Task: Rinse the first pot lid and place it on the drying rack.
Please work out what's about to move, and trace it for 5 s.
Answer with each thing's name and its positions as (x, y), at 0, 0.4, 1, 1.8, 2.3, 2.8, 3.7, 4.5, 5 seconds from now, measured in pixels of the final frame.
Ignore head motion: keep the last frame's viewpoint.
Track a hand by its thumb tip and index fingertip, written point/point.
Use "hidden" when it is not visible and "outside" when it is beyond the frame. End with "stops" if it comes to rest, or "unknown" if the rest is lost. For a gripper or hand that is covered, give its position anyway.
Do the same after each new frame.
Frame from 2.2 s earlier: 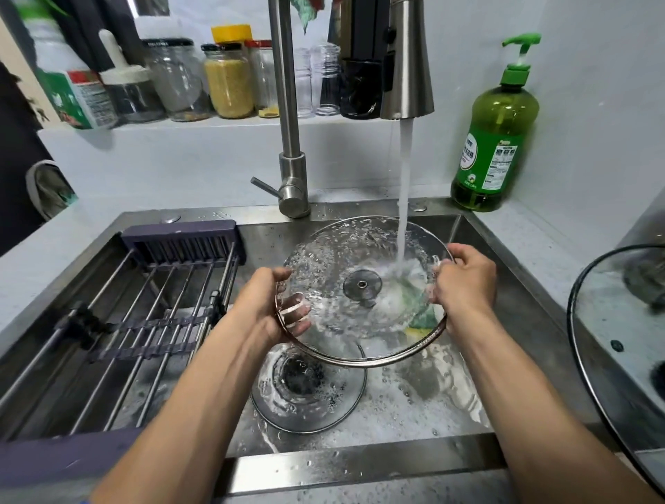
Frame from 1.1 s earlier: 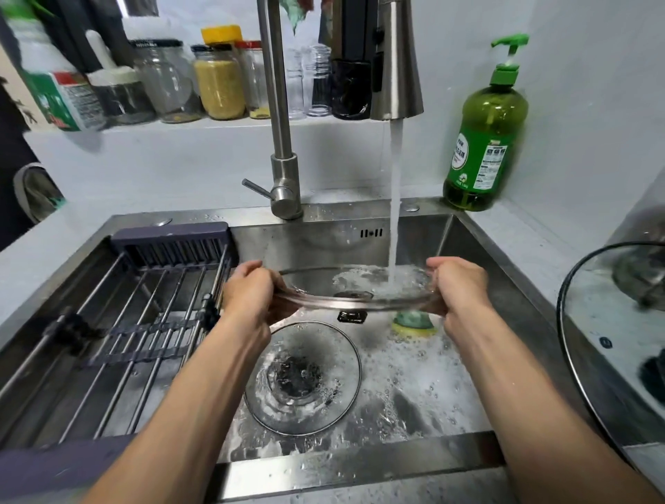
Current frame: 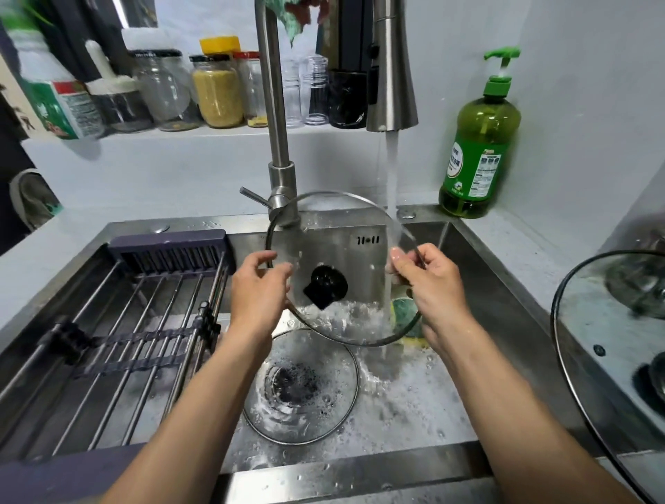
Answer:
large glass lid with square black knob: (341, 270) (342, 276) (373, 316) (382, 312) (380, 306) (385, 290) (361, 280) (353, 305) (347, 303)
left hand: (286, 263)/(278, 251) (291, 275)/(260, 258) (308, 284)/(303, 303) (326, 295)/(312, 307) (323, 293)/(309, 300) (322, 296)/(312, 293) (323, 262)/(320, 248) (360, 361)/(371, 341) (272, 297)/(254, 272)
right hand: (392, 252)/(403, 264) (402, 252)/(406, 258) (442, 294)/(439, 289) (453, 274)/(450, 275) (450, 266)/(460, 255) (459, 259)/(473, 251) (429, 262)/(406, 280) (430, 312)/(411, 287) (417, 301)/(402, 276)

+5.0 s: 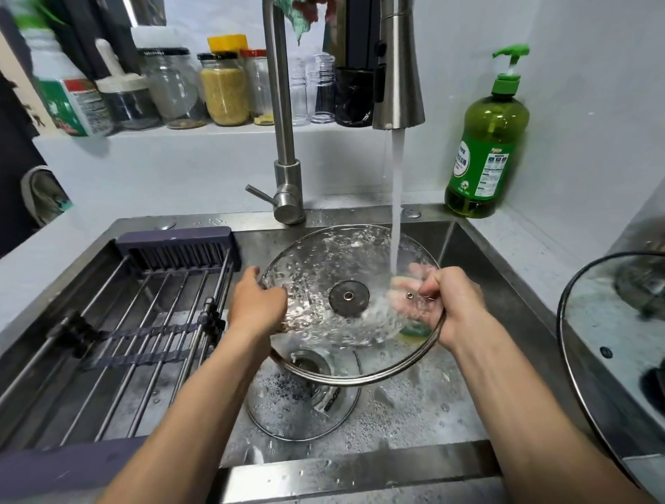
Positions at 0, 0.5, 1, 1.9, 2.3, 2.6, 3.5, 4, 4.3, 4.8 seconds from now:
large glass lid with square black knob: (351, 301) (357, 302) (360, 297) (345, 289) (348, 278) (358, 287) (359, 299) (359, 266) (362, 272) (342, 237)
left hand: (276, 295)/(259, 269) (274, 294)/(284, 289) (282, 293)/(294, 294) (275, 256)/(285, 255) (269, 247)/(286, 251) (288, 288)/(292, 290) (281, 285)/(285, 278) (299, 281)/(299, 242) (317, 304)/(325, 261) (291, 267)/(313, 236)
right hand: (421, 301)/(407, 275) (432, 263)/(426, 281) (449, 267)/(437, 259) (401, 283)/(414, 288) (417, 282)/(421, 279) (435, 255)/(430, 253) (437, 303)/(429, 297) (419, 287)/(423, 276) (434, 293)/(428, 283) (403, 284)/(429, 264)

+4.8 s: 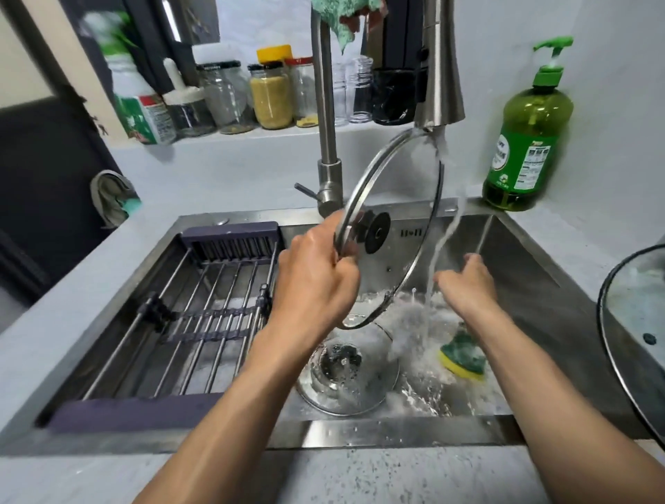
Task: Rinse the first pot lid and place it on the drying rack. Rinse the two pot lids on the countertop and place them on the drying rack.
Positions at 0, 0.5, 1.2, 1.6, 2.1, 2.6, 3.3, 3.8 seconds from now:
large glass lid with square black knob: (387, 229) (153, 198) (128, 264) (119, 271) stops
small glass lid with round black knob: (345, 369) (345, 369) (345, 369) (345, 369) (345, 369) (345, 366) (390, 279) (408, 275)
left hand: (344, 254)/(363, 227) (105, 233)/(108, 191) (85, 299)/(89, 259) (113, 293)/(59, 269) (347, 326)/(346, 304) (322, 351)/(306, 351) (336, 278)/(338, 271) (358, 302)/(368, 292)
right hand: (442, 275)/(467, 256) (425, 285)/(445, 262) (417, 288)/(435, 267) (416, 288)/(431, 271) (419, 294)/(429, 278) (418, 299)/(429, 281) (443, 277)/(442, 274) (475, 255)/(447, 266)

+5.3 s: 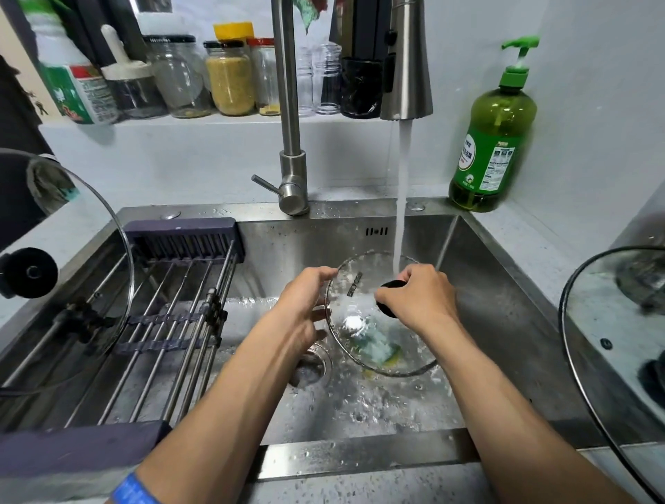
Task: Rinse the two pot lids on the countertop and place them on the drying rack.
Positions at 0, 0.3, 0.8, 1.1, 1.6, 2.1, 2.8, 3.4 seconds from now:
small glass lid with round black knob: (382, 314) (371, 270) (380, 275) (377, 279) (355, 254) (369, 275) (325, 258) (65, 259)
left hand: (343, 278)/(341, 283) (367, 284)/(375, 273) (351, 288)/(376, 274) (324, 282)/(314, 269) (328, 271)/(327, 256) (323, 268)/(333, 272) (301, 273)/(312, 239) (21, 300)/(52, 218)
right hand: (381, 292)/(394, 297) (394, 271)/(389, 284) (424, 284)/(417, 274) (425, 276)/(417, 262) (402, 269)/(395, 255) (410, 273)/(407, 270) (400, 272)/(396, 273) (379, 295)/(381, 289)

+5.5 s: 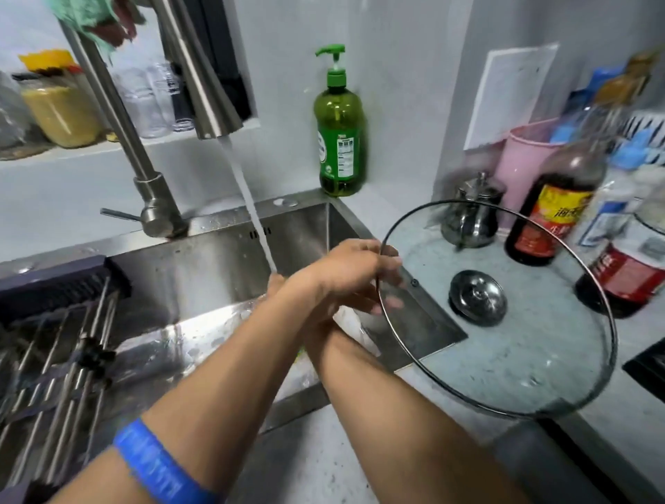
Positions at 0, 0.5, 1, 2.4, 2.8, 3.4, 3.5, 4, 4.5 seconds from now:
dark-rimmed glass lid with steel centre: (490, 303) (428, 241) (260, 264) (272, 286) (268, 269) (248, 273) (242, 270) (256, 262) (263, 258)
left hand: (397, 267)/(397, 265) (315, 244)/(328, 236) (164, 289)/(182, 276) (203, 320)/(210, 315) (193, 314)/(198, 299) (205, 309)/(192, 276) (205, 313)/(185, 266) (214, 318)/(205, 265) (215, 314)/(210, 297)

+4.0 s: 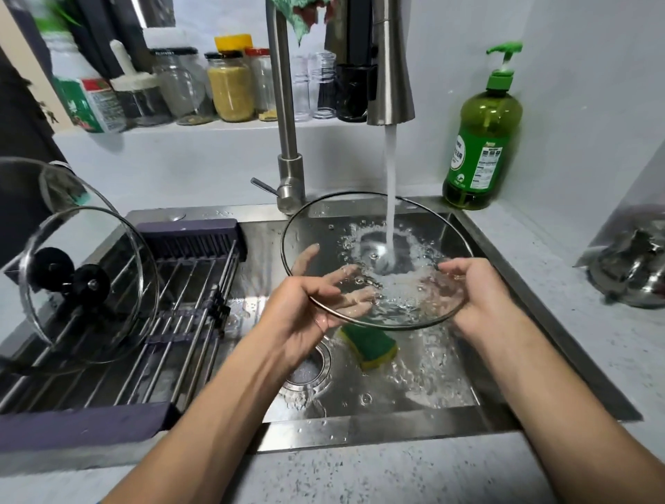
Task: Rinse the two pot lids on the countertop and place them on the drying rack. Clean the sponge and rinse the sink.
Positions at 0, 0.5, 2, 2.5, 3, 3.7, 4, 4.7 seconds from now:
dark-rimmed glass lid with steel centre: (377, 258) (383, 256) (134, 212) (89, 247) (120, 276) (129, 290) (113, 291) (113, 291)
left hand: (336, 304)/(332, 249) (330, 299)/(326, 281) (48, 223)/(70, 192) (18, 260)/(38, 238) (28, 288)/(39, 258) (142, 263)/(110, 205) (330, 291)/(334, 271) (336, 297)/(333, 284)
right hand: (434, 272)/(432, 265) (441, 264)/(437, 252) (390, 309)/(395, 293) (390, 311)/(393, 295) (386, 311)/(392, 292) (388, 313)/(392, 295) (388, 315)/(392, 302) (358, 350)/(361, 321)

